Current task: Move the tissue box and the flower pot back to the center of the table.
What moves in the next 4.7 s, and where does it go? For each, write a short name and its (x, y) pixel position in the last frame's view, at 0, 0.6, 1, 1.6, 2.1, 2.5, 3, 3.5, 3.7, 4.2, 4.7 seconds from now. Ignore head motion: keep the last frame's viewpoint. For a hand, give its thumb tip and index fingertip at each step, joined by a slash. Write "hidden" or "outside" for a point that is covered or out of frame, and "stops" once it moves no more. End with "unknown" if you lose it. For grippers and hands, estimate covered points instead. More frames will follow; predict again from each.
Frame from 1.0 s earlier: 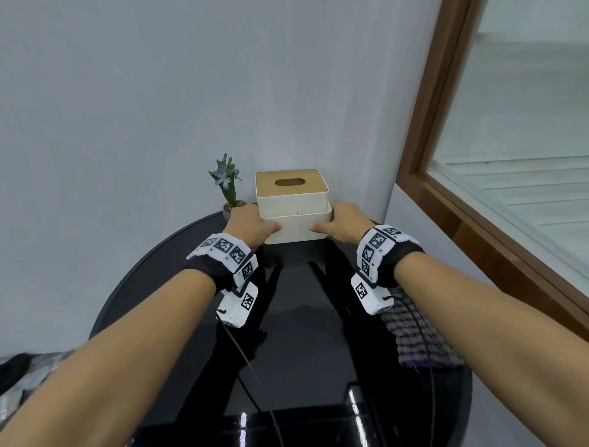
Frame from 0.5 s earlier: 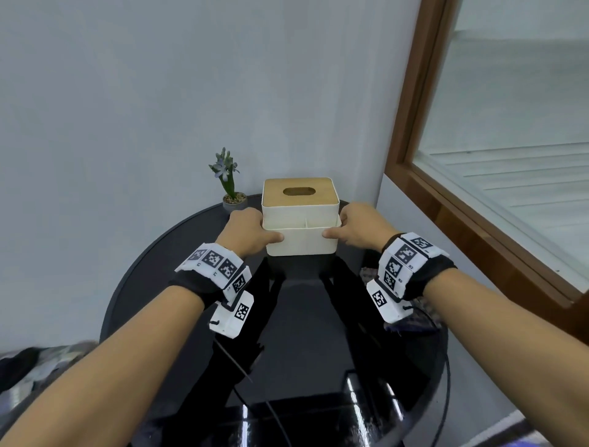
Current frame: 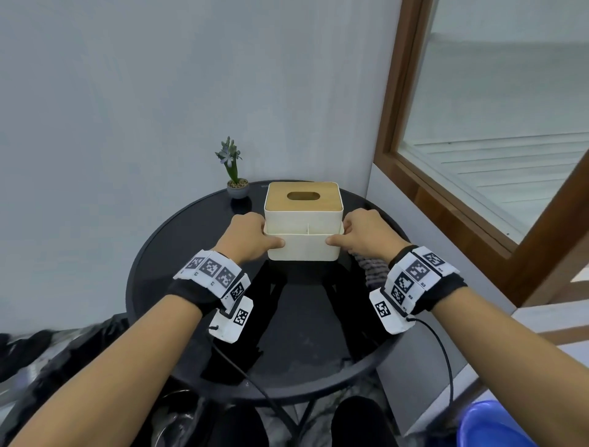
white tissue box with wooden lid: (303, 220) (306, 235) (308, 236) (308, 238) (311, 235) (309, 227) stops
left hand: (283, 240)/(270, 233) (285, 259)/(273, 248) (289, 259)/(274, 235) (287, 263)/(276, 239) (292, 263)/(277, 239) (295, 254)/(277, 233) (294, 252)/(278, 231) (271, 243)/(249, 218) (256, 229)/(233, 210) (246, 199)/(229, 191) (247, 192)/(231, 192)
right hand: (326, 239)/(341, 237) (335, 262)/(348, 255) (328, 265)/(347, 249) (328, 268)/(342, 250) (336, 259)/(343, 240) (336, 248)/(341, 228) (336, 247)/(341, 227) (321, 228)/(337, 196) (295, 215)/(308, 186) (266, 203)/(278, 184) (267, 205)/(276, 189)

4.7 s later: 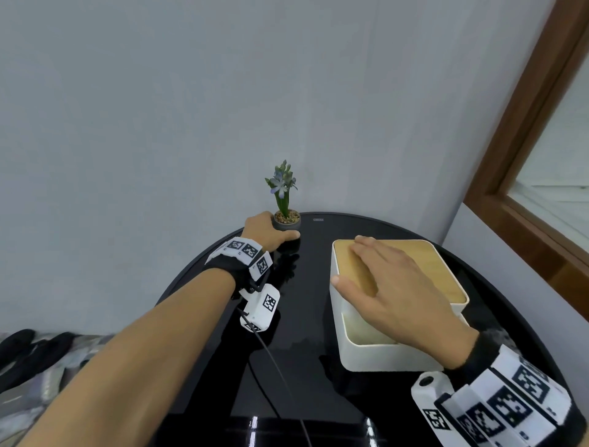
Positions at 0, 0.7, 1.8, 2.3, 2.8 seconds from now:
small potted blue flower: (284, 202) (288, 207) (296, 279) stops
left hand: (299, 232)/(278, 228) (300, 237)/(286, 228) (310, 323)/(294, 291) (308, 326)/(292, 293) (307, 336)/(274, 288)
right hand: (338, 278)/(348, 246) (337, 279)/(347, 247) (341, 280)/(354, 257) stops

